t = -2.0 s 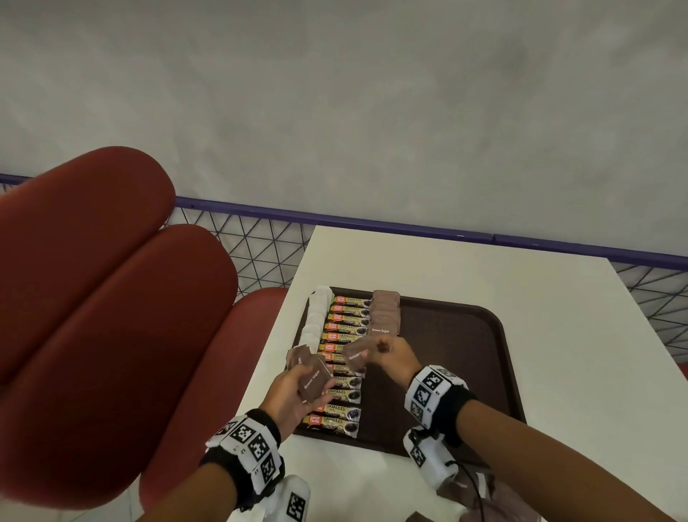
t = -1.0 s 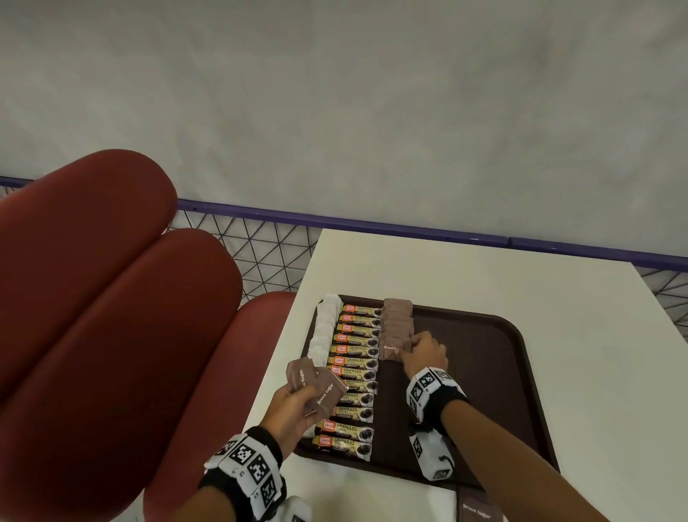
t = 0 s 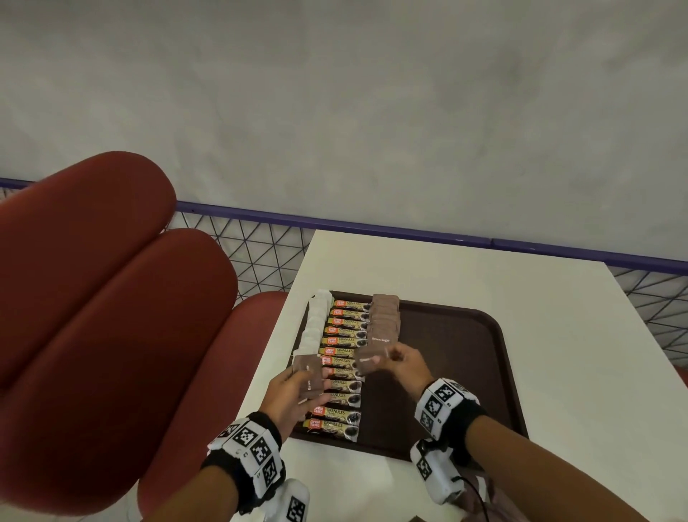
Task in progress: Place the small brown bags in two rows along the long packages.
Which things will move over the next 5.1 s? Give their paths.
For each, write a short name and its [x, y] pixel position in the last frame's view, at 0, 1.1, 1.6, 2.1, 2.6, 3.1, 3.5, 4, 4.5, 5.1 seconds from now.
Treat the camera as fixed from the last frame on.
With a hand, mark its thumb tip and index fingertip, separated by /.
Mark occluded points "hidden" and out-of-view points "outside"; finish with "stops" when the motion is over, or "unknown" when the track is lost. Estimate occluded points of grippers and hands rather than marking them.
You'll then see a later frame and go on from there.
brown sugar packet: [371, 357] [380, 347] [382, 348] hidden hidden hidden hidden hidden hidden hidden
brown sugar packet: hidden hidden [335, 379] [379, 352] [380, 355] [380, 357] [380, 357] hidden hidden hidden
brown sugar packet: hidden hidden hidden hidden [311, 376] [319, 376] [330, 390] [353, 370] [381, 363] [382, 365]
left hand: [314, 371]/[322, 363] [315, 374]/[317, 366] [332, 380]/[328, 370] [310, 382]/[320, 367] [312, 380]/[304, 367] [314, 378]/[314, 359] [334, 390]/[318, 363] [324, 379]/[318, 364] [324, 394]/[324, 382] [347, 485]/[355, 469]
right hand: [373, 358]/[376, 356] [389, 342]/[405, 334] [337, 372]/[336, 357] [381, 357]/[387, 355] [384, 358]/[394, 353] [389, 353]/[405, 343] [335, 392]/[324, 363] [358, 370]/[363, 366] [385, 361]/[390, 362] [421, 389]/[429, 374]

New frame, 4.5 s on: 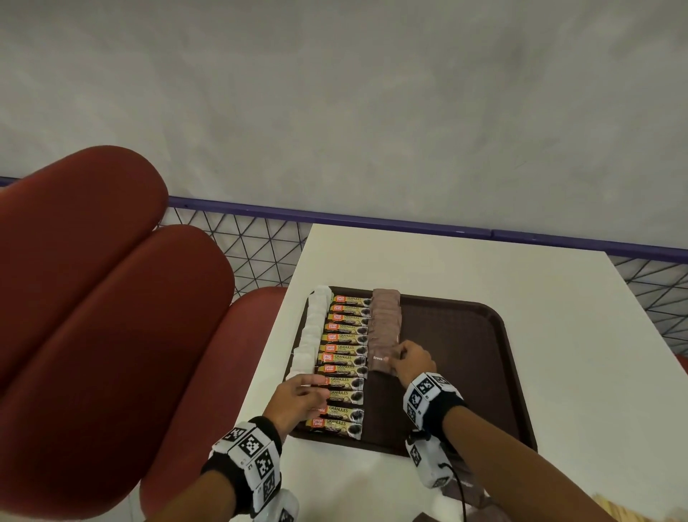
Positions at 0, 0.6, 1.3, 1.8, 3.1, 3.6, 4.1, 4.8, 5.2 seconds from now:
bunch of brown sugar packets: hidden hidden hidden hidden outside [406, 520] [428, 517] [420, 471] [359, 439]
left hand: [327, 392]/[326, 380] [352, 484]/[360, 468] outside outside/[402, 502] outside/[412, 517] outside/[396, 506] outside/[389, 505] [381, 447]/[381, 419] [355, 402]/[381, 417]
right hand: [387, 357]/[393, 357] [424, 385]/[432, 369] [485, 521]/[482, 487] outside outside/[427, 467] outside/[416, 483] outside/[439, 482] [423, 479]/[427, 442] [358, 430]/[364, 408]

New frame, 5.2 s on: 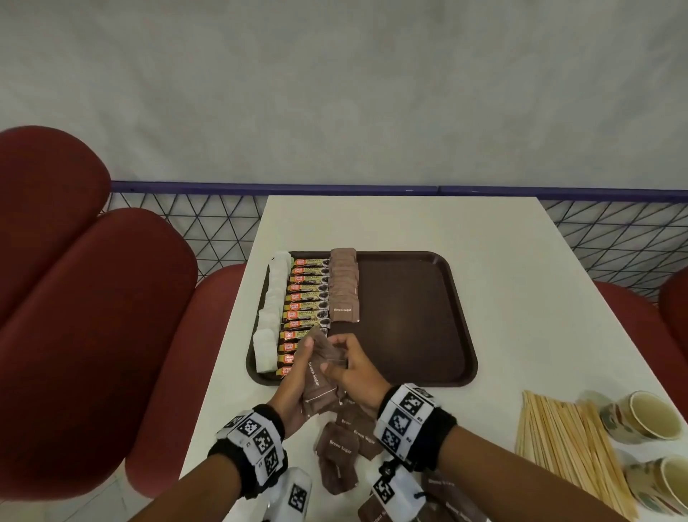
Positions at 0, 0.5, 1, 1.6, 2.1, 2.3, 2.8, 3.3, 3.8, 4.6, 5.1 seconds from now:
bunch of brown sugar packets: [321, 372] [308, 370] [309, 364] [293, 367] [282, 369] [283, 369] [285, 365] [278, 368] [276, 365] [291, 366] [285, 365]
brown sugar packet: hidden hidden hidden hidden hidden hidden [310, 363] [347, 320] [343, 324] [341, 323] hidden
brown sugar packet: hidden hidden hidden hidden hidden hidden hidden hidden hidden [310, 354] [345, 322]
left hand: [315, 341]/[341, 353] [314, 349]/[329, 348] [321, 347]/[325, 344] [306, 359]/[305, 346] [289, 371]/[295, 354] [294, 368]/[294, 352] [304, 359]/[301, 346] [294, 359]/[296, 348] [290, 368]/[294, 351] [309, 355]/[310, 346] [293, 363]/[302, 347]
right hand: [320, 364]/[324, 345] [313, 353]/[315, 345] [320, 373]/[334, 355] [353, 320]/[356, 319] [350, 318]/[356, 313] [349, 317]/[362, 310] [315, 351]/[317, 341] [349, 326]/[355, 324] [350, 324]/[357, 318] [305, 368]/[308, 346] [348, 326]/[351, 322]

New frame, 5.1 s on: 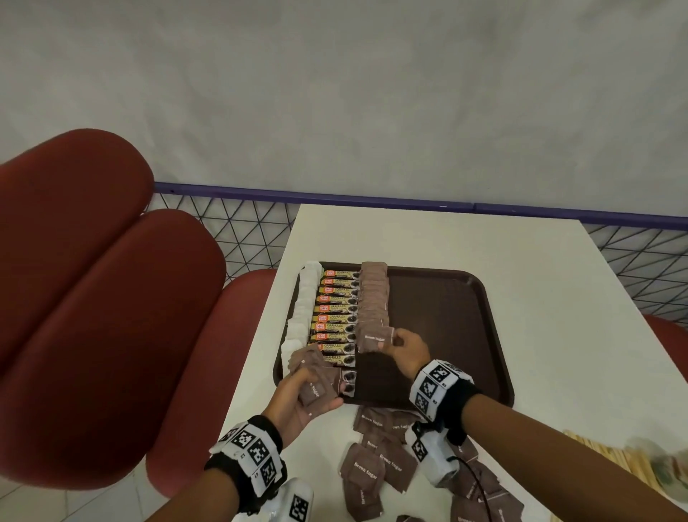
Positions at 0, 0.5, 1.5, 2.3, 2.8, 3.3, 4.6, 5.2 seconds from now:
brown sugar packet: hidden hidden [341, 360] [372, 356] [369, 355] hidden hidden hidden
brown sugar packet: hidden hidden hidden [322, 382] [328, 378] [337, 373] [371, 364] hidden
left hand: [322, 379]/[331, 362] [317, 379]/[319, 364] [335, 372]/[337, 364] [314, 364]/[316, 359] [320, 370]/[318, 357] [326, 364]/[327, 355] [313, 379]/[313, 363] [326, 374]/[333, 368]
right hand: [378, 344]/[380, 339] [381, 344]/[388, 333] [333, 372]/[341, 360] [378, 354]/[377, 341] [371, 341]/[381, 329] [337, 380]/[341, 361] [375, 356]/[388, 332] [342, 387]/[351, 382]

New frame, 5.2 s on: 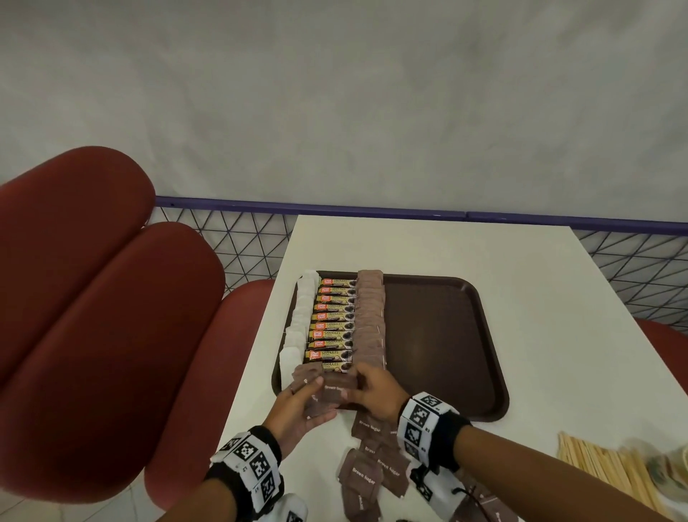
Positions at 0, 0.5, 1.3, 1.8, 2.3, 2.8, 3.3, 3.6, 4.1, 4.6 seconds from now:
bunch of brown sugar packets: [314, 389] [299, 387] [312, 385] [304, 384] [302, 387] [314, 385] [307, 383] hidden hidden hidden
brown sugar packet: [339, 387] [369, 374] hidden hidden hidden hidden hidden hidden hidden hidden
brown sugar packet: hidden hidden [329, 391] [365, 366] [368, 383] [369, 384] [370, 386] hidden hidden hidden
brown sugar packet: hidden hidden hidden hidden hidden [326, 389] [359, 353] [370, 385] stops
brown sugar packet: hidden hidden hidden hidden hidden hidden hidden [307, 387] [316, 388] [337, 370]
left hand: [324, 380]/[330, 375] [308, 387]/[308, 375] [329, 389]/[327, 377] [306, 380]/[315, 373] [310, 389]/[308, 373] [325, 385]/[323, 370] [308, 374]/[315, 370] [307, 381]/[311, 375] [315, 382]/[317, 377] [326, 370]/[321, 369]
right hand: [339, 393]/[348, 387] [374, 376]/[378, 370] [328, 396]/[338, 389] [373, 367]/[376, 365] [375, 376]/[380, 362] [344, 378]/[349, 373] [364, 355]/[368, 351] [375, 378]/[370, 374] [374, 374]/[363, 352] [364, 358]/[365, 353]

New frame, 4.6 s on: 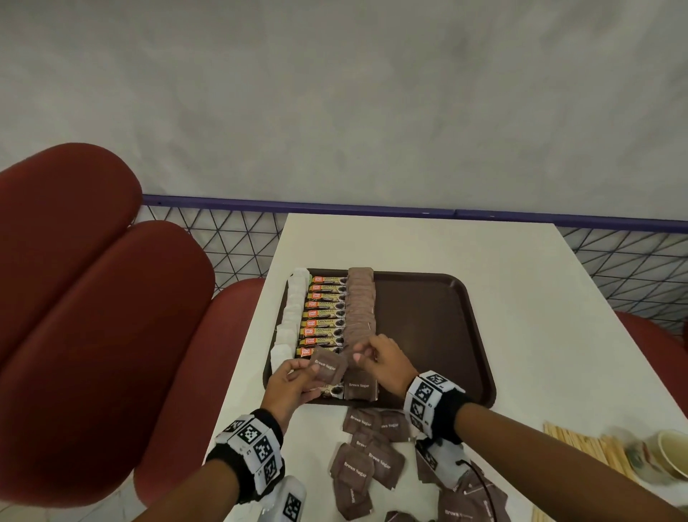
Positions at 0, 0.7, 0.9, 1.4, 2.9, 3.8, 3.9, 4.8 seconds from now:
brown sugar packet: [328, 366] [393, 277] [393, 271] [383, 273] [389, 282] stops
pile of brown sugar packets: [368, 457] [368, 457] [368, 457] [368, 457] [384, 501] [375, 479] [373, 477] [379, 467]
left hand: [317, 366]/[312, 365] [305, 353]/[300, 348] [294, 360]/[287, 356] [285, 374]/[283, 369] outside/[382, 447] outside/[369, 432] outside/[368, 429] [366, 496]/[362, 426]
right hand: [355, 354]/[356, 348] [398, 283]/[400, 283] [401, 278]/[400, 279] [389, 278]/[400, 272] outside/[414, 485] [377, 515]/[406, 445] [375, 505]/[400, 445] [394, 515]/[386, 460]

